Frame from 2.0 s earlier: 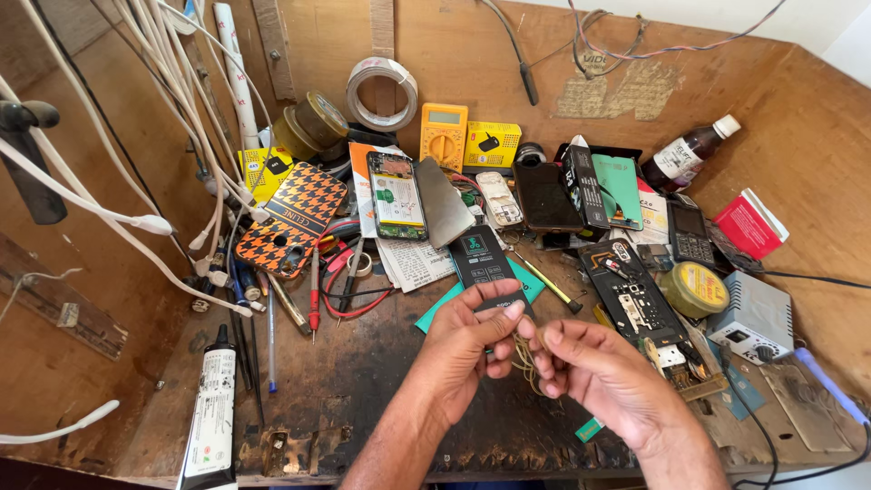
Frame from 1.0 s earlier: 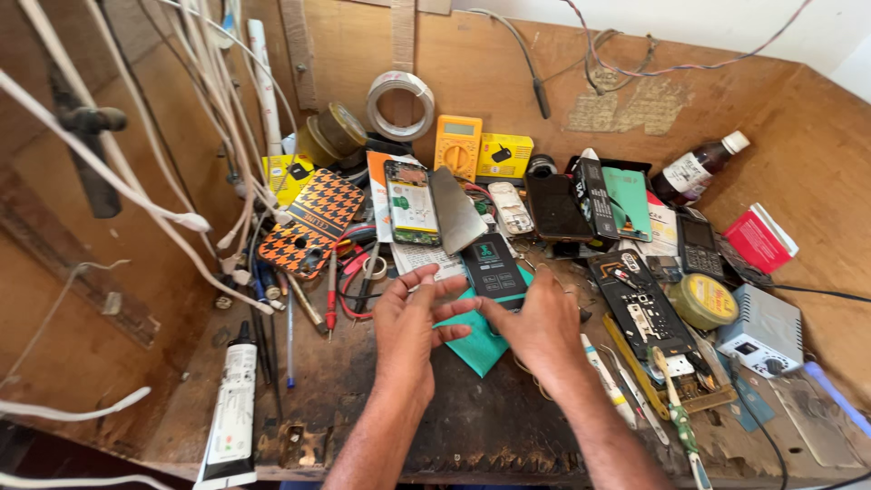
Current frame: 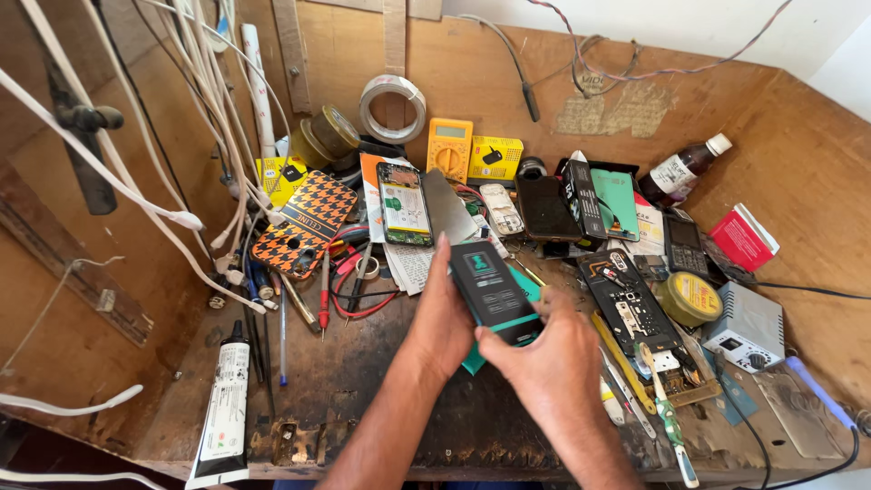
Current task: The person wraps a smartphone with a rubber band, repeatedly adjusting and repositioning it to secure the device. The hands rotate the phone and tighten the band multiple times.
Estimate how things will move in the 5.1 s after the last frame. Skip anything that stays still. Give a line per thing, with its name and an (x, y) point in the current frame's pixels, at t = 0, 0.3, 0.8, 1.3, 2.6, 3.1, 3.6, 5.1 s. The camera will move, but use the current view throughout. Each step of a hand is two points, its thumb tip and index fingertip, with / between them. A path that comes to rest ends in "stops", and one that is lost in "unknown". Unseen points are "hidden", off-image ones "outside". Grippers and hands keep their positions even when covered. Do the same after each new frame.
black smartphone with teal-printed screen film: (495, 295) (480, 299) (500, 321) (492, 321) (500, 346) (490, 331) (463, 299) (479, 291)
tan rubber band: hidden hidden hidden hidden (522, 262) (502, 279) (513, 313) (499, 285)
left hand: (438, 242)/(490, 251) (458, 235)/(488, 246) (464, 237)/(528, 261) (468, 240)/(516, 261) (500, 256)/(545, 304) (477, 251)/(511, 274) (423, 220)/(467, 238) (435, 212)/(488, 232)
right hand: (485, 335)/(548, 291) (473, 326)/(524, 284) (548, 258)/(530, 264) (532, 262)/(519, 263) (546, 240)/(531, 254) (523, 308)/(536, 280) (568, 303)/(570, 301) (590, 285)/(548, 269)

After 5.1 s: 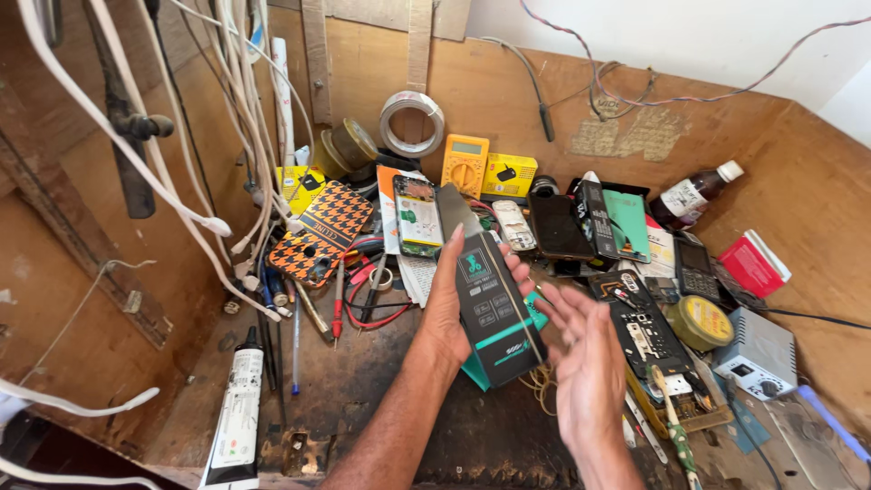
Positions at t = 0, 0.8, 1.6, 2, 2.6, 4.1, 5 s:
black smartphone with teal-printed screen film: (495, 308) (497, 340) (501, 315) (501, 314) (500, 317) (495, 312) (505, 294)
tan rubber band: (514, 302) (518, 336) (524, 309) (519, 305) (519, 309) (509, 304) (521, 287)
left hand: (454, 227)/(505, 249) (452, 250)/(530, 281) (434, 257)/(506, 252) (426, 263)/(499, 253) (421, 268)/(493, 258) (432, 248)/(503, 245) (438, 251)/(506, 251)
right hand: (607, 306)/(563, 289) (528, 264)/(518, 269) (591, 329)/(571, 319) (566, 348)/(558, 337) (558, 352)/(558, 333) (530, 298)/(521, 283) (584, 292)/(540, 283)

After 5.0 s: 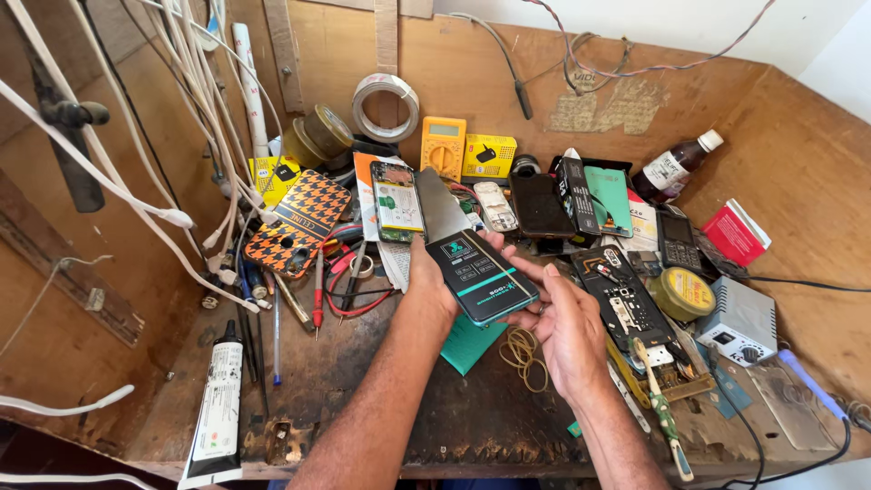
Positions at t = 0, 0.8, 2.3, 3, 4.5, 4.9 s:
black smartphone with teal-printed screen film: (480, 275) (471, 284) (461, 280) (464, 280) (465, 284) (467, 291)
tan rubber band: (498, 267) (490, 280) (479, 272) (483, 274) (484, 278) (482, 286)
left hand: (413, 235)/(481, 231) (444, 236)/(488, 242) (394, 239)/(458, 235) (395, 242)/(458, 238) (409, 248)/(465, 240) (409, 243)/(470, 240)
right hand: (556, 268)/(513, 262) (538, 292)/(502, 274) (517, 302)/(496, 284) (530, 309)/(511, 285) (541, 304)/(520, 291) (528, 295)/(501, 288)

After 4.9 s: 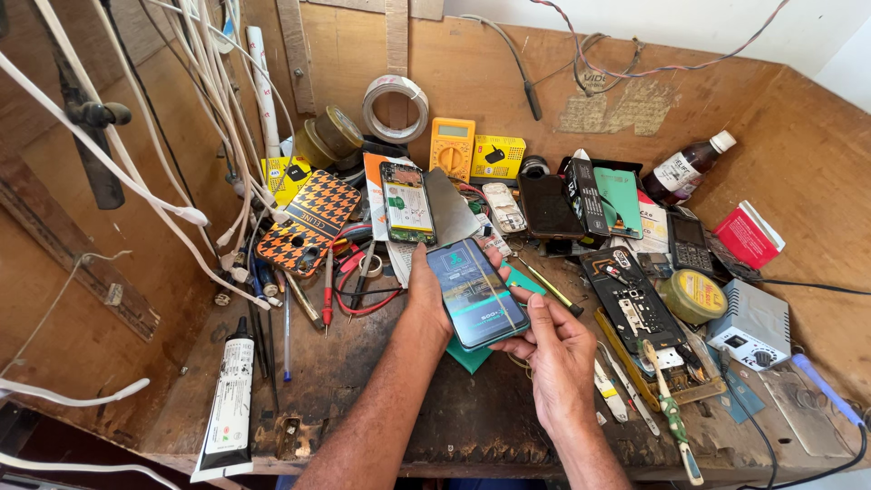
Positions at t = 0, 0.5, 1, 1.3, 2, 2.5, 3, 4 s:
right hand: (537, 298)/(511, 291) (531, 297)/(511, 286) (519, 351)/(534, 313) (521, 344)/(531, 312) (524, 335)/(532, 309) (526, 332)/(531, 309) (532, 322)/(529, 307) (541, 315)/(529, 300)

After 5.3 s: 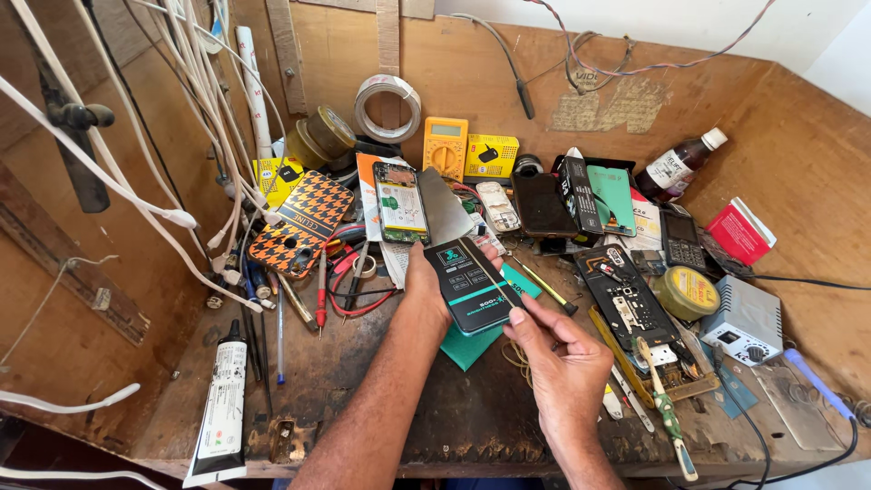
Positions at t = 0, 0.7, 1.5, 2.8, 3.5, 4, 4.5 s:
left hand: (417, 243)/(481, 240) (414, 236)/(478, 235) (415, 236)/(477, 232) (417, 235)/(477, 228) (427, 236)/(484, 238) (443, 238)/(486, 242) (430, 242)/(484, 246)
right hand: (517, 317)/(524, 296) (528, 295)/(514, 282) (505, 285)/(497, 270) (515, 284)/(501, 272) (530, 280)/(507, 278) (538, 283)/(508, 278) (533, 291)/(505, 282)

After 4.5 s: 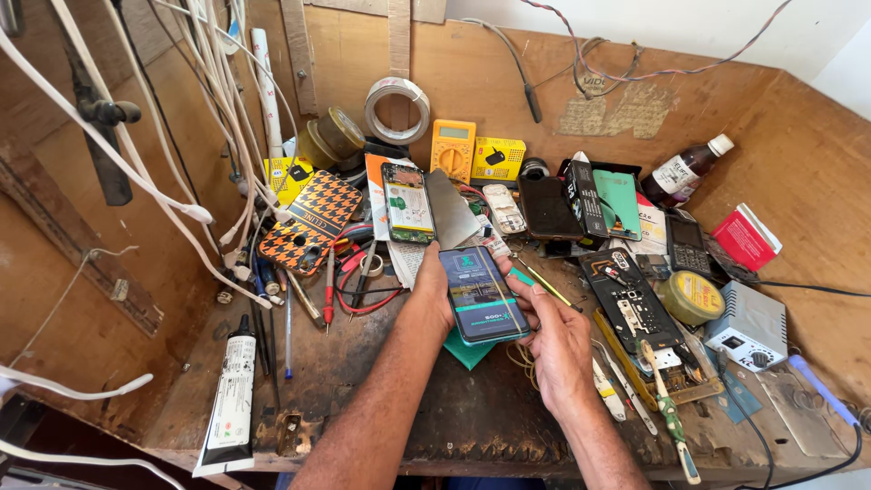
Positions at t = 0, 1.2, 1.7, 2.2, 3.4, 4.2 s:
black smartphone with teal-printed screen film: (483, 294) (484, 291) (483, 290) (484, 289) (448, 290) (455, 291)
tan rubber band: (501, 290) (501, 285) (500, 284) (500, 284) (457, 277) (465, 280)
left hand: (436, 242)/(490, 246) (432, 241)/(487, 243) (428, 242)/(489, 242) (427, 243)/(487, 243) (367, 243)/(424, 237) (375, 254)/(431, 238)
right hand: (538, 291)/(510, 282) (542, 301)/(515, 287) (539, 311)/(520, 292) (518, 336)/(523, 294) (475, 352)/(518, 283) (626, 343)/(622, 321)

